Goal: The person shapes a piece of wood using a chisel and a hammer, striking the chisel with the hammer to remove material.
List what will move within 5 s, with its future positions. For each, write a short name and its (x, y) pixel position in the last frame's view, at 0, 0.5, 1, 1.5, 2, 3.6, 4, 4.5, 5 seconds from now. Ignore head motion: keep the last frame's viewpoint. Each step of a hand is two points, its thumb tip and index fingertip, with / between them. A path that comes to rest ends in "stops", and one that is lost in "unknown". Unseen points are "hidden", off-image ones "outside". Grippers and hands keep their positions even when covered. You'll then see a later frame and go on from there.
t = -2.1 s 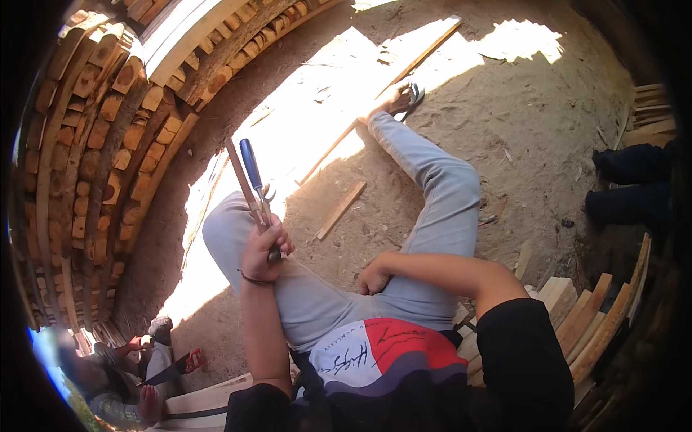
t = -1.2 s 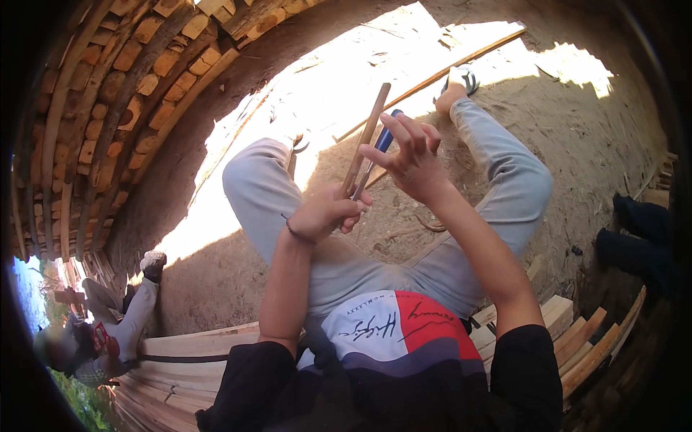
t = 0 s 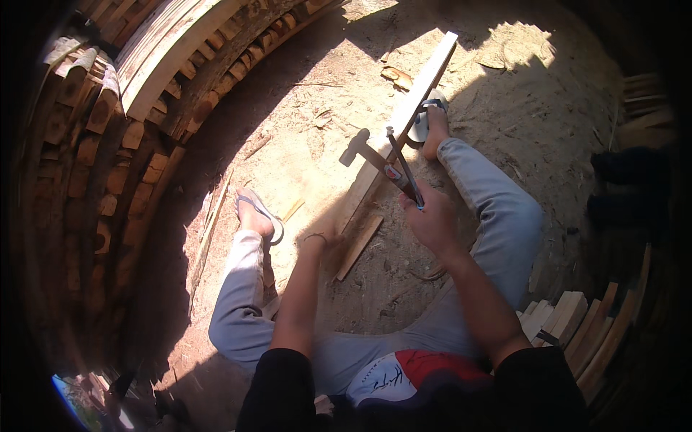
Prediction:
wooden-handled hammer: (384, 167) (411, 168) (486, 162) (460, 171) (480, 171) hidden (363, 204) (465, 238) (452, 251)
blue-handled chisel: (414, 188) (432, 215) (486, 203) (465, 210) (479, 205) hidden (376, 246) (457, 277) (447, 293)
long pale wooden plank: (391, 135) (361, 198) (366, 203) (360, 225) (348, 268) (348, 268) (348, 268) (348, 268) (354, 247)
left hand: (342, 238)/(330, 222) (322, 256)/(306, 247) (366, 230)/(348, 219) (342, 301)/(333, 296) (313, 373)/(296, 359) (325, 405)/(320, 402) (314, 402)/(311, 398) outside (354, 281)/(332, 270)
right hand: (402, 197)/(408, 194) (409, 205)/(410, 204) (471, 183)/(469, 181) (450, 194)/(449, 194) (466, 185)/(466, 187) unknown

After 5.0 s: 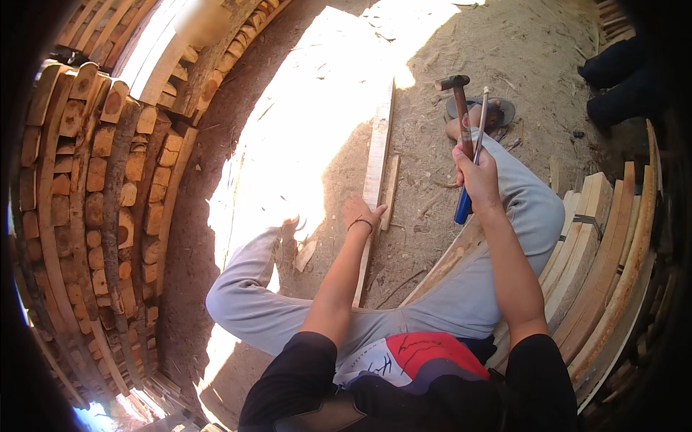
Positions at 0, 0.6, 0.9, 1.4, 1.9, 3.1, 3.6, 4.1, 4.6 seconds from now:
wooden-handled hammer: (464, 124) (450, 149) (430, 162) (420, 183) (384, 186) hidden (361, 222) (356, 227) (393, 217)
blue-handled chisel: (472, 167) (457, 188) (441, 204) (431, 218) (406, 222) (363, 239) (390, 247) (384, 253) (301, 198)
long pale wooden plank: (375, 173) (368, 200) (368, 196) (372, 197) (364, 248) stops
left hand: (382, 206)/(359, 201) (362, 270)/(344, 266) (353, 216)/(340, 215) (378, 251)/(362, 242) (360, 233)/(352, 233) (306, 225)/(307, 217) (367, 269)/(373, 241) (388, 270)/(390, 258) (290, 180)/(291, 181)
right hand: (451, 145)/(452, 147) (440, 168)/(442, 171) (420, 188)/(423, 190) (410, 205)/(413, 207) (386, 212)/(385, 209) (372, 242)/(362, 226) (374, 241)/(367, 242) (371, 226)/(361, 237) (386, 218)/(389, 223)

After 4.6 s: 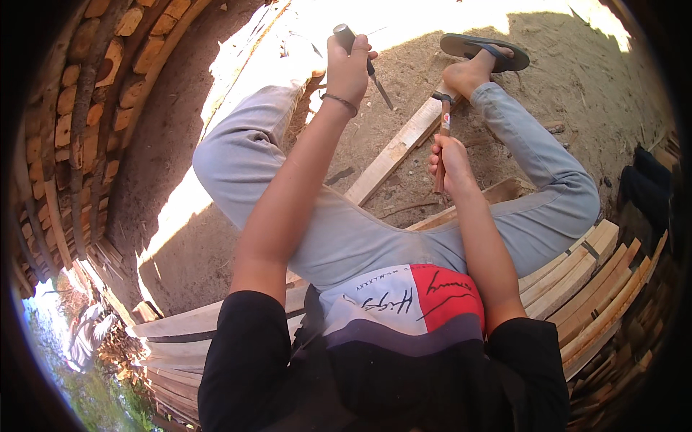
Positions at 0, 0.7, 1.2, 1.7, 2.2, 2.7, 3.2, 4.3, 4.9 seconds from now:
wooden-handled hammer: (444, 135) (475, 122) (498, 113) (502, 123) (511, 116) (504, 118) (499, 108) (505, 104) (487, 92)
blue-handled chisel: (365, 63) (411, 105) (432, 112) (431, 110) (433, 112) (436, 113) (438, 112) (437, 115) (429, 110)
left hand: (367, 37)/(361, 40) (427, 95)/(413, 84) (443, 120)/(434, 97) (443, 119)/(435, 92) (444, 122)/(436, 96) (448, 123)/(439, 100) (449, 120)/(441, 97) (448, 122)/(441, 98) (442, 113)/(434, 94)
right hand: (436, 132)/(436, 139) (465, 128)/(462, 123) (497, 130)/(488, 121) (504, 138)/(499, 123) (516, 132)/(505, 118) (508, 132)/(500, 120) (509, 113)/(497, 103) (506, 107)/(495, 105) (489, 91)/(483, 97)

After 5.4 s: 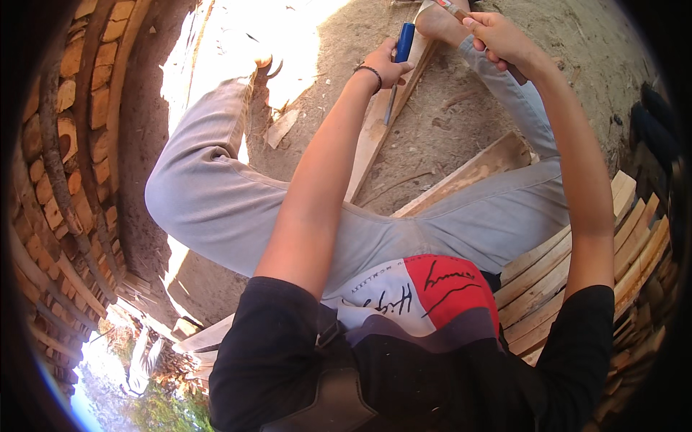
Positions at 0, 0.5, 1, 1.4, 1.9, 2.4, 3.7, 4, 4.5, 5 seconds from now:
wooden-handled hammer: (470, 24) (461, 33) (459, 22) (457, 27) (457, 33) (474, 39) (480, 30) (477, 30) (468, 25) (469, 33)
left hand: (413, 66)/(398, 48) (410, 64)/(396, 43) (412, 67)/(398, 46) (411, 66)/(398, 48) (413, 68)/(397, 51) (405, 61)/(388, 37) (410, 66)/(395, 43) (416, 69)/(403, 46) stops
right hand: (465, 25)/(459, 32) (459, 29)/(453, 35) (451, 20)/(448, 28) (458, 21)/(448, 17) (454, 31)/(455, 42) (473, 41)/(462, 31) (474, 30)/(458, 27) (476, 29)/(466, 17) (473, 27)/(459, 13) (475, 33)/(462, 20)

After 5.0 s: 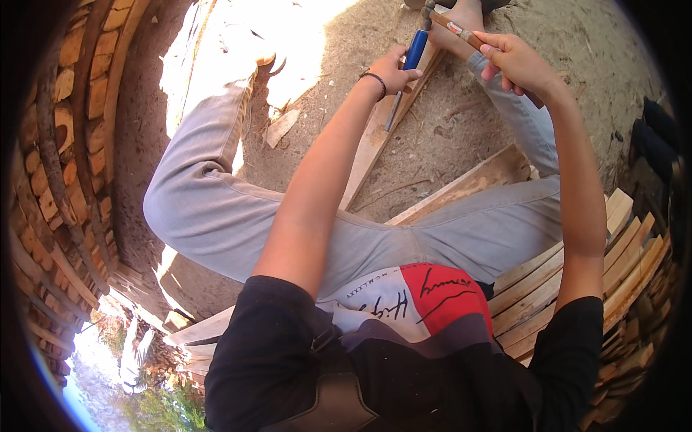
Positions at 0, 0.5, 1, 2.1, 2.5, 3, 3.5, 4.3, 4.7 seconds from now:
wooden-handled hammer: (478, 43) (477, 38) (477, 32) (469, 43) (468, 36) (472, 43) (477, 37) (479, 98) (484, 96)
blue-handled chisel: (408, 76) (406, 76) (405, 77) (407, 78) (407, 78) (404, 78) (406, 80) (330, 117) (344, 128)
left hand: (422, 74)/(409, 52) (422, 75)/(408, 52) (421, 75)/(407, 54) (420, 77)/(408, 59) (419, 77)/(408, 59) (418, 76)/(407, 61) (419, 78)/(407, 62) (344, 104)/(311, 99) (348, 114)/(326, 117)
right hand: (484, 44)/(472, 29) (479, 38)/(467, 26) (482, 32)/(470, 22) (471, 34)/(458, 26) (469, 37)/(457, 27) (478, 35)/(465, 27) (477, 36)/(466, 27) (489, 118)/(485, 87) (489, 120)/(486, 88)

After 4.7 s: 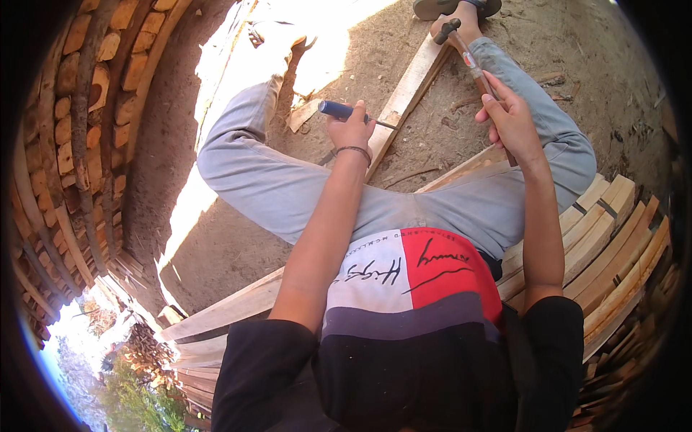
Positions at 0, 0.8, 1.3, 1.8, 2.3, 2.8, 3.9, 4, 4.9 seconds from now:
wooden-handled hammer: (479, 78) (489, 87) (487, 88) (489, 90) (474, 91) (412, 169) (484, 114) (502, 109) (390, 105)
blue-handled chisel: (358, 116) (359, 119) (364, 118) (366, 118) (373, 120) (379, 124) (362, 119) (351, 124) (311, 109)
left hand: (362, 102)/(343, 106) (362, 103)/(350, 114) (371, 109)/(351, 113) (375, 108)/(355, 112) (389, 115)/(367, 117) (395, 121)/(373, 120) (369, 112)/(352, 114) (348, 111)/(334, 119) (318, 98)/(306, 101)
right hand: (485, 96)/(481, 73) (492, 106)/(490, 82) (491, 107)/(490, 81) (492, 107)/(489, 81) (488, 128)/(482, 87) (459, 206)/(428, 176) (493, 159)/(494, 117) (502, 153)/(506, 117) (408, 118)/(409, 112)

